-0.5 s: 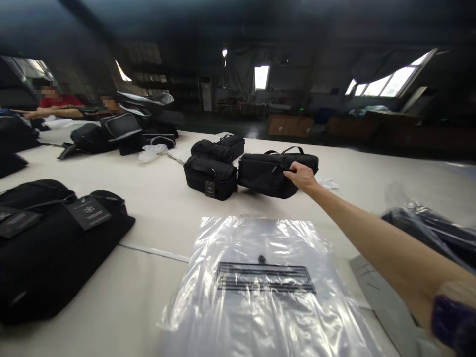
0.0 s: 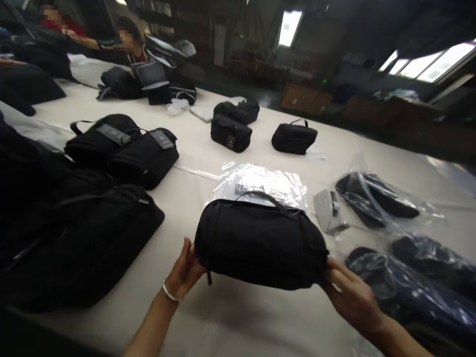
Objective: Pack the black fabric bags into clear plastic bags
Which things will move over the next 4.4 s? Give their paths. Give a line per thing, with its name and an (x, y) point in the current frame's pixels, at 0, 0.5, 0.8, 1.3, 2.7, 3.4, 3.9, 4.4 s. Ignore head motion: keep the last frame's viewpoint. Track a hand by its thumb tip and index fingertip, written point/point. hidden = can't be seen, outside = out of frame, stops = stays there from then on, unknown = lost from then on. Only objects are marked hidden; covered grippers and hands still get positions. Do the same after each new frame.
black fabric bag: (260, 244) outside outside (230, 298) (230, 318) (233, 327) (274, 337) (270, 308)
clear plastic bag: (262, 188) (262, 188) (262, 188) (262, 188) (262, 188) (262, 188) (262, 188) (254, 207)
left hand: (194, 237)/(212, 236) (175, 326)/(184, 301) (177, 323)/(184, 299) (178, 285)/(183, 270) (203, 260)/(210, 231) (202, 257)/(211, 260) (237, 259)/(228, 286) (245, 229)/(242, 229)
right hand: (320, 277)/(316, 278) outside outside (300, 341)/(299, 307) (282, 277)/(270, 270) (291, 295)/(270, 298) (303, 278)/(292, 297) (292, 279)/(299, 289)

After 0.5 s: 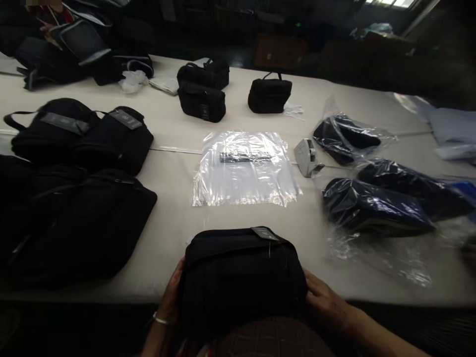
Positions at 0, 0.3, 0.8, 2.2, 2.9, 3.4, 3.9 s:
black fabric bag: (242, 281) (237, 279) (229, 239) (230, 248) (233, 253) (265, 251) (262, 237)
left hand: (187, 265)/(193, 252) (187, 262)/(191, 249) (182, 240)/(185, 231) (195, 210)/(196, 188) (198, 216)/(208, 219) (230, 211)/(227, 233) (235, 190)/(233, 191)
right hand: (302, 301)/(287, 294) (298, 300)/(282, 294) (282, 244)/(279, 224) (269, 215)/(260, 213) (276, 222)/(261, 231) (286, 211)/(280, 227) (279, 216)/(285, 221)

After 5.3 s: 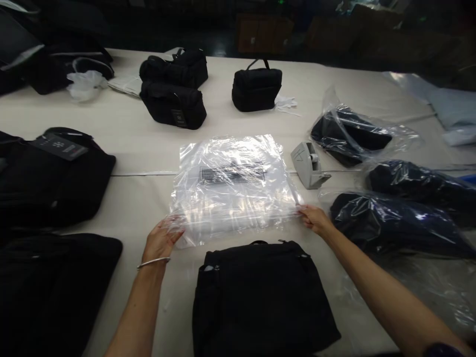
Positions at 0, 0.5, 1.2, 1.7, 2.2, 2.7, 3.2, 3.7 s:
black fabric bag: (260, 299) (260, 299) (264, 309) (262, 313) (268, 309) (248, 281) (244, 245) hidden
clear plastic bag: (234, 195) (236, 190) (241, 217) (250, 255) (258, 289) (241, 269) (245, 245) (247, 248)
left hand: (176, 221)/(176, 219) (195, 222)/(190, 231) (193, 276)/(202, 271) (202, 288)/(205, 282) (178, 350)/(195, 327) (272, 341)/(294, 331) (253, 281)/(250, 272) unknown
right hand: (297, 207)/(301, 209) (299, 210)/(305, 213) (308, 251)/(303, 268) unknown

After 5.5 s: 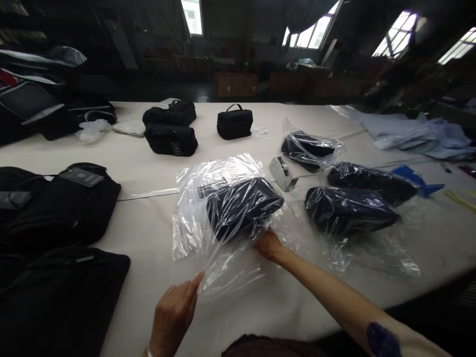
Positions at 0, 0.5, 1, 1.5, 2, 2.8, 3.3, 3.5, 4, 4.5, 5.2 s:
black fabric bag: (243, 207) (250, 241) (250, 241) (254, 247) (251, 242) (252, 240) (252, 240) (252, 240) (254, 236) (257, 230) (252, 228)
clear plastic bag: (239, 226) (244, 244) (254, 277) (252, 272) (246, 268) (248, 266) (247, 245) (244, 250) (253, 237) (253, 231) (247, 230)

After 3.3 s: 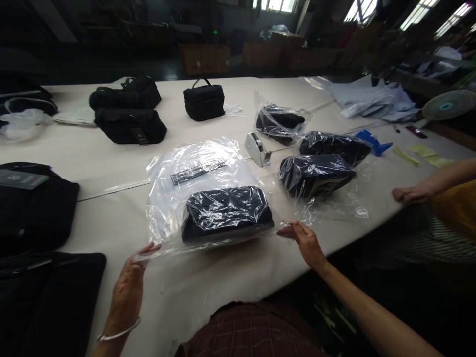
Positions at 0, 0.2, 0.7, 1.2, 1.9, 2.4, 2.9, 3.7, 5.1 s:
black fabric bag: (226, 214) (226, 214) (229, 210) (230, 205) (228, 205) (225, 215) (221, 213) (219, 214) (218, 217)
clear plastic bag: (223, 220) (221, 225) (227, 212) (226, 207) (223, 207) (220, 217) (216, 217) stops
left hand: (145, 269)/(151, 248) (166, 283)/(164, 265) (161, 219)/(162, 221) (209, 219)/(199, 196) (210, 203)/(208, 206) (205, 211)/(203, 214) (205, 212)/(204, 215) (229, 218)/(231, 207) (241, 229)/(241, 210)
right hand: (295, 222)/(284, 223) (293, 221)/(286, 220) (301, 200)/(296, 206) (286, 183)/(284, 191) (273, 177)/(271, 185) (262, 202)/(270, 211) (254, 223)/(246, 207) (242, 234)/(230, 214) unknown

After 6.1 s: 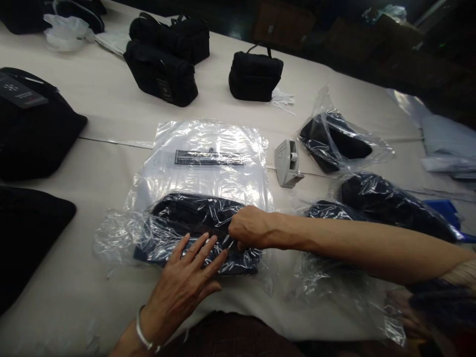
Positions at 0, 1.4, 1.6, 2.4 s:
black fabric bag: (199, 234) (193, 236) (210, 239) (207, 249)
clear plastic bag: (192, 237) (185, 237) (205, 242) (204, 251)
left hand: (223, 282)/(228, 253) (217, 283)/(221, 251) (222, 291)/(222, 254) (226, 298)/(219, 253)
right hand: (240, 249)/(244, 241) (300, 174)/(298, 178) (294, 181)/(295, 189) unknown

